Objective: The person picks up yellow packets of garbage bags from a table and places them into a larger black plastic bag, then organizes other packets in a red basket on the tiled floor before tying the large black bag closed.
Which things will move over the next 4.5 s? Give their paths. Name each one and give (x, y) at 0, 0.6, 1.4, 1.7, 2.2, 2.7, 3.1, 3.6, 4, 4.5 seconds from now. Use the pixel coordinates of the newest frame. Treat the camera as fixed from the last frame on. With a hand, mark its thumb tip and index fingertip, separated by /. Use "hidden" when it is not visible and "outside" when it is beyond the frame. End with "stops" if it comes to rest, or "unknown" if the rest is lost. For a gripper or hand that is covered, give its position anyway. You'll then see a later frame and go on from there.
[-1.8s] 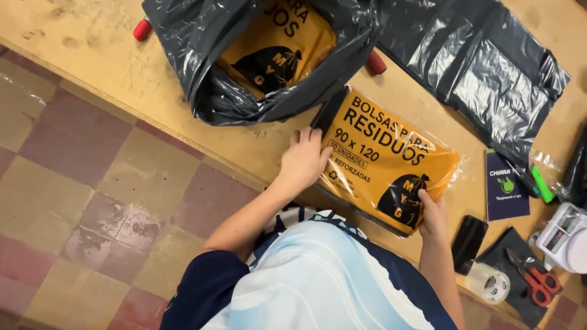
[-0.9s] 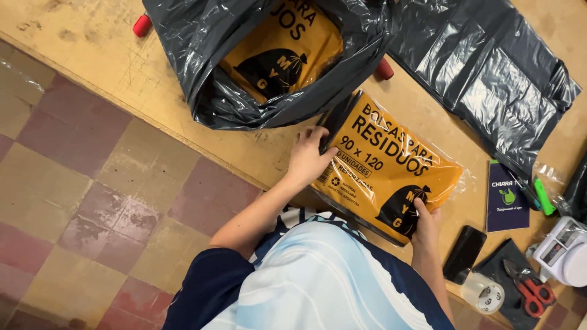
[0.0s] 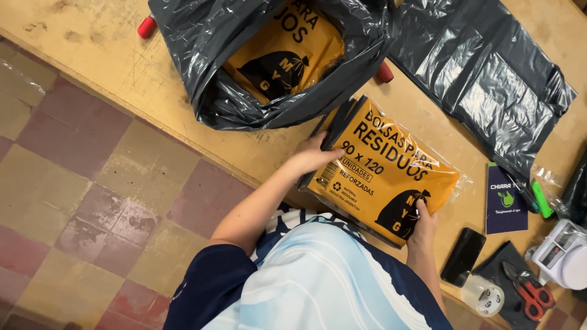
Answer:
stack of yellow garbage bag packets: (383, 171) (385, 173) (359, 202) (359, 211) (350, 218) (288, 234) (315, 165) (285, 119) (281, 92) (263, 34)
large black plastic bag: (273, 55) (273, 55) (273, 55) (273, 55) (273, 55) (273, 55) (273, 55) (273, 55) (236, 0) outside
left hand: (345, 153)/(328, 135) (343, 150)/(314, 126) (334, 155)/(320, 131) (326, 190)/(305, 169) (328, 231)/(302, 212) (246, 247)/(241, 218) (227, 161)/(242, 78) (282, 49)/(274, 63) (164, 55)/(163, 51) (139, 54)/(139, 61)
right hand: (419, 197)/(426, 197) (418, 186)/(422, 200) (366, 244)/(359, 238) (390, 305)/(384, 299) (366, 228)/(374, 197) (306, 258)/(315, 235) (316, 207)/(324, 180) (287, 147)/(288, 137) (272, 108)/(275, 112) (216, 23)/(243, 45)

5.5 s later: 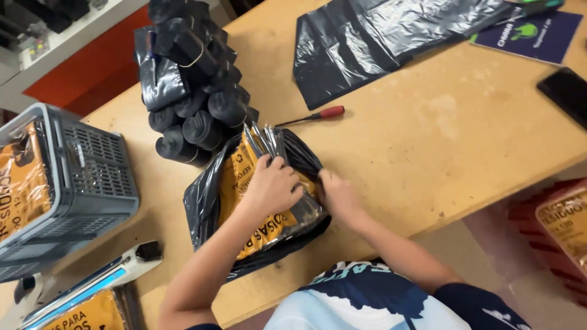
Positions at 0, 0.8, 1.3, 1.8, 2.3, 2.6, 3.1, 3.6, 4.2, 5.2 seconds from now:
stack of yellow garbage bag packets: (268, 194) (252, 193) (249, 191) (237, 201) (234, 203) (236, 209) (248, 211) (257, 208) (248, 202) (209, 254)
large black plastic bag: (252, 202) (251, 202) (257, 197) (249, 195) (244, 187) (244, 189) (253, 205) (262, 201) (272, 175) (285, 160)
left hand: (300, 188)/(292, 184) (322, 196)/(322, 195) (313, 190)/(313, 189) (294, 172)/(276, 152) (288, 168)/(278, 146) (290, 169)/(278, 149) (314, 187)/(316, 179) (324, 171)/(322, 163) (306, 176)/(292, 145) (212, 245)/(204, 247)
right hand: (317, 193)/(322, 180) (276, 128)/(269, 120) (318, 186)/(312, 180) (261, 148)/(273, 119) (271, 121)/(257, 107) (270, 139)/(272, 85) (298, 179)/(292, 179) (314, 159)/(309, 157) (311, 123)/(333, 123) (216, 240)/(225, 224)

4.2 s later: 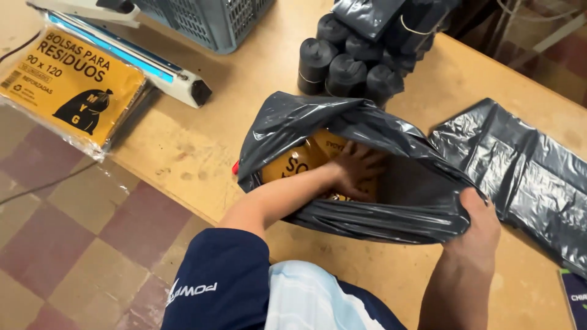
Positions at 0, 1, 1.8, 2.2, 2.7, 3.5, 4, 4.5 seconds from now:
stack of yellow garbage bag packets: (316, 163) (283, 170) (346, 168) (305, 140) stops
large black plastic bag: (353, 170) (367, 173) (341, 181) outside stops
left hand: (371, 201)/(386, 170) (252, 150)/(246, 145) (263, 100)/(268, 109) (234, 190)/(222, 204) outside outside outside outside
right hand: (455, 193)/(475, 218) (282, 163)/(296, 160) (308, 160)/(312, 140) (344, 301)/(344, 301) outside outside outside outside

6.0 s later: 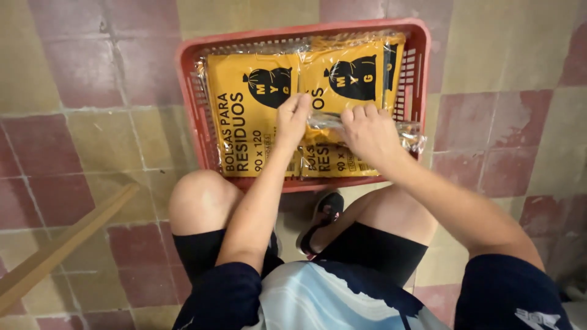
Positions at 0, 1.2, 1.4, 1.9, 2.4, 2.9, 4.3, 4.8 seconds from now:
stack of yellow garbage bag packets: (358, 130) outside hidden hidden hidden outside hidden hidden
stack of yellow garbage bag packets: (350, 82) (350, 82) (350, 82) (350, 82) (350, 82) (350, 82) (350, 82) (341, 112)
left hand: (310, 95)/(310, 115) (173, 304)/(249, 218) unknown

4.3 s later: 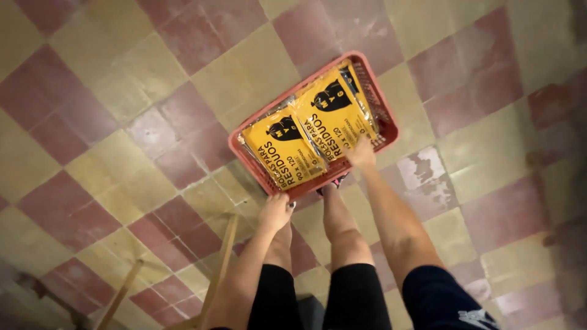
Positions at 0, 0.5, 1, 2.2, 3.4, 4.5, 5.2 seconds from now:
stack of yellow garbage bag packets: (336, 114) (333, 114) (336, 109) (321, 109) outside outside outside
left hand: (292, 207)/(288, 203) (303, 122)/(291, 105) (312, 116)/(305, 88) (315, 187)/(316, 180) outside outside outside
right hand: (340, 149)/(355, 138) (333, 79)/(351, 67) (328, 107)/(333, 100) (323, 106)/(330, 110) outside outside outside

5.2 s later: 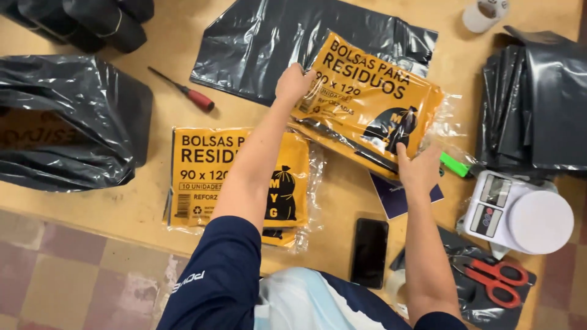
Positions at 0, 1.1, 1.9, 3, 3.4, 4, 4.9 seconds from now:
stack of yellow garbage bag packets: (240, 183) (259, 179) (253, 183) (253, 213) (254, 209) (255, 212) (251, 216)
stack of yellow garbage bag packets: (369, 103) (312, 138) stops
left hand: (316, 74)/(302, 76) (181, 189)/(176, 190) (186, 172)/(188, 172) (178, 205)/(172, 190) (181, 208)/(173, 202) (175, 200)/(178, 199) (178, 208)/(184, 199)
right hand: (400, 144)/(430, 142) (320, 179)/(325, 171) (281, 185)/(302, 191) (302, 228)/(318, 218) (302, 230)/(313, 234) (302, 239)/(314, 244) (290, 234)/(306, 234)

